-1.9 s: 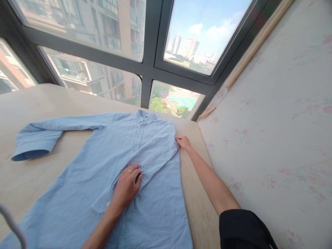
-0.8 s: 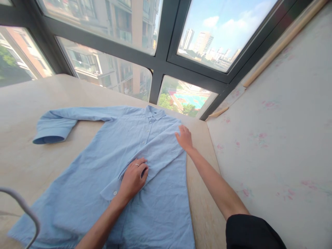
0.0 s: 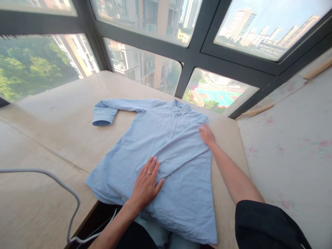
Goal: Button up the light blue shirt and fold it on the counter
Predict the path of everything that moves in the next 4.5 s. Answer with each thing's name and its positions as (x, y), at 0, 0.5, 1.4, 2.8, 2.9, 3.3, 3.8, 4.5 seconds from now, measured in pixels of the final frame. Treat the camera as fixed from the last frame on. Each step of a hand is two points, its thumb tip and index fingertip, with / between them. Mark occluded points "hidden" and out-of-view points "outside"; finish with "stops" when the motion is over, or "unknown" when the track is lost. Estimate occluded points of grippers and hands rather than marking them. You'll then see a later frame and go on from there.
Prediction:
left hand: (162, 178)/(160, 162) (161, 181)/(157, 163) (194, 151)/(194, 141) (181, 159)/(180, 147) (177, 162)/(175, 149) (171, 171)/(167, 157) (173, 171)/(171, 157) (169, 176)/(168, 167)
right hand: (199, 128)/(203, 125) (185, 136)/(189, 129) (193, 122)/(198, 118) (200, 119)/(204, 113) (200, 119)/(202, 113) (179, 136)/(180, 127) (191, 155)/(193, 145) (192, 155)/(194, 147)

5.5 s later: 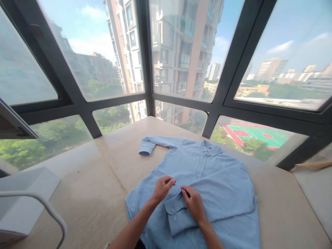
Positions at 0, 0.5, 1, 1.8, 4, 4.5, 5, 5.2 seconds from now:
light blue button-up shirt: (196, 183) (197, 183) (199, 180) (196, 173) (186, 179) (192, 181) (194, 185) (195, 187)
left hand: (173, 179)/(175, 184) (152, 151)/(154, 149) (148, 147)/(148, 144) (150, 144)/(151, 144) (175, 128)/(171, 118) (179, 155)/(181, 152) (183, 161)/(185, 158) (179, 158)/(182, 155)
right hand: (184, 189)/(178, 187) (183, 191)/(179, 189) (180, 174)/(179, 174) (155, 143)/(151, 137) (170, 130)/(167, 127) (170, 120)/(170, 124) (197, 153)/(195, 155) (198, 171)/(194, 174)

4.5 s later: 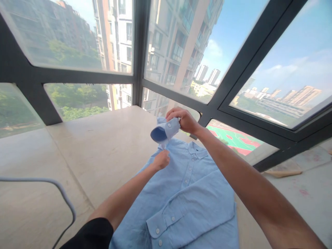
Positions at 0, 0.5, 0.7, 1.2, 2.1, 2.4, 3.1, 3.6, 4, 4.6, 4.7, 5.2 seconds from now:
left hand: (168, 158)/(169, 155) (171, 165)/(173, 161) (167, 161)/(170, 157) (158, 151)/(156, 147) (159, 148)/(161, 147) (157, 148)/(160, 147) (172, 138)/(171, 139) (173, 139)/(173, 138) (171, 153)/(170, 150) (156, 156)/(155, 151) (157, 155)/(155, 150) (156, 153)/(156, 153)
right hand: (168, 120)/(168, 124) (196, 164)/(193, 166) (193, 184)/(188, 187) (186, 167)/(181, 160) (171, 136)/(171, 137) (172, 136)/(172, 137) (174, 144)/(175, 144) (175, 144)/(175, 145) (176, 144)/(175, 145) (163, 168)/(170, 153) (166, 173)/(173, 157) (185, 166)/(182, 152)

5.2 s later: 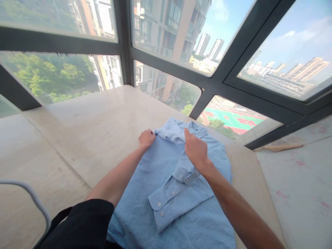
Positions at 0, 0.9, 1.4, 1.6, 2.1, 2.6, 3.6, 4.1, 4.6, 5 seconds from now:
light blue button-up shirt: (176, 173) (178, 173) (180, 177) (183, 175) (188, 180) (183, 184) (174, 176) stops
left hand: (154, 135)/(153, 135) (153, 132)/(154, 131) (159, 140)/(157, 133) (174, 163)/(171, 153) (179, 173)/(176, 171) (177, 182)/(176, 183) (164, 136)/(161, 139) (172, 150)/(170, 151) (160, 144)/(156, 136) (163, 135)/(165, 130)
right hand: (184, 146)/(181, 132) (195, 175)/(192, 164) (192, 189)/(190, 177) (195, 188)/(190, 179) (198, 198)/(196, 186) (207, 187)/(197, 186) (196, 172)/(192, 176) (201, 186)/(196, 183) (203, 178)/(205, 170) (179, 141)/(179, 132)

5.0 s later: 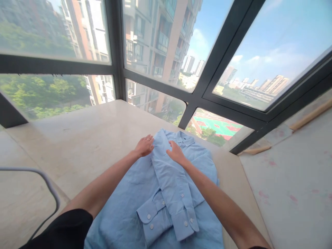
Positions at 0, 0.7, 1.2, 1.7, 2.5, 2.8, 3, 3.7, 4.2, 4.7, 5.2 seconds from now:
light blue button-up shirt: (165, 185) (164, 177) (165, 176) (163, 177) (170, 182) (170, 185) (172, 185) (174, 184) (171, 184) (168, 185) (167, 182)
left hand: (153, 145)/(155, 140) (149, 150)/(151, 145) (149, 153)/(148, 144) (149, 152)/(147, 143) (149, 151)/(147, 142) (149, 151)/(147, 143) (152, 157)/(150, 150) (168, 231)/(170, 207) (166, 233)/(166, 208) (165, 234)/(165, 211) (159, 227)/(161, 210)
right hand: (168, 150)/(168, 141) (158, 134)/(159, 131) (159, 132)/(161, 129) (154, 140)/(156, 133) (171, 212)/(169, 194) (171, 235)/(172, 206) (171, 233)/(172, 205) (171, 235)/(175, 206) (183, 227)/(179, 206) outside/(170, 236) outside/(173, 243)

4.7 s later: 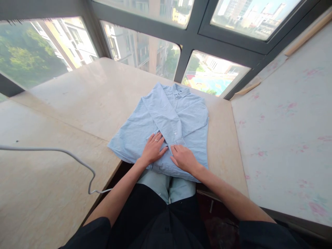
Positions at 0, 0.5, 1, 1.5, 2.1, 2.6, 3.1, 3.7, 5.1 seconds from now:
left hand: (166, 147)/(165, 137) (162, 144)/(162, 137) (161, 136)/(163, 132) (159, 137)/(163, 133) (156, 111)/(157, 112) (158, 96)/(159, 93) (151, 90)/(151, 90) (152, 89)/(150, 92) (142, 96)/(143, 96)
right hand: (171, 156)/(170, 148) (176, 159)/(172, 150) (177, 158)/(173, 151) (179, 157)/(173, 151) (183, 151)/(178, 147) (164, 93)/(160, 92) (160, 86)/(157, 80) (162, 84)/(160, 86) (152, 91)/(157, 86)

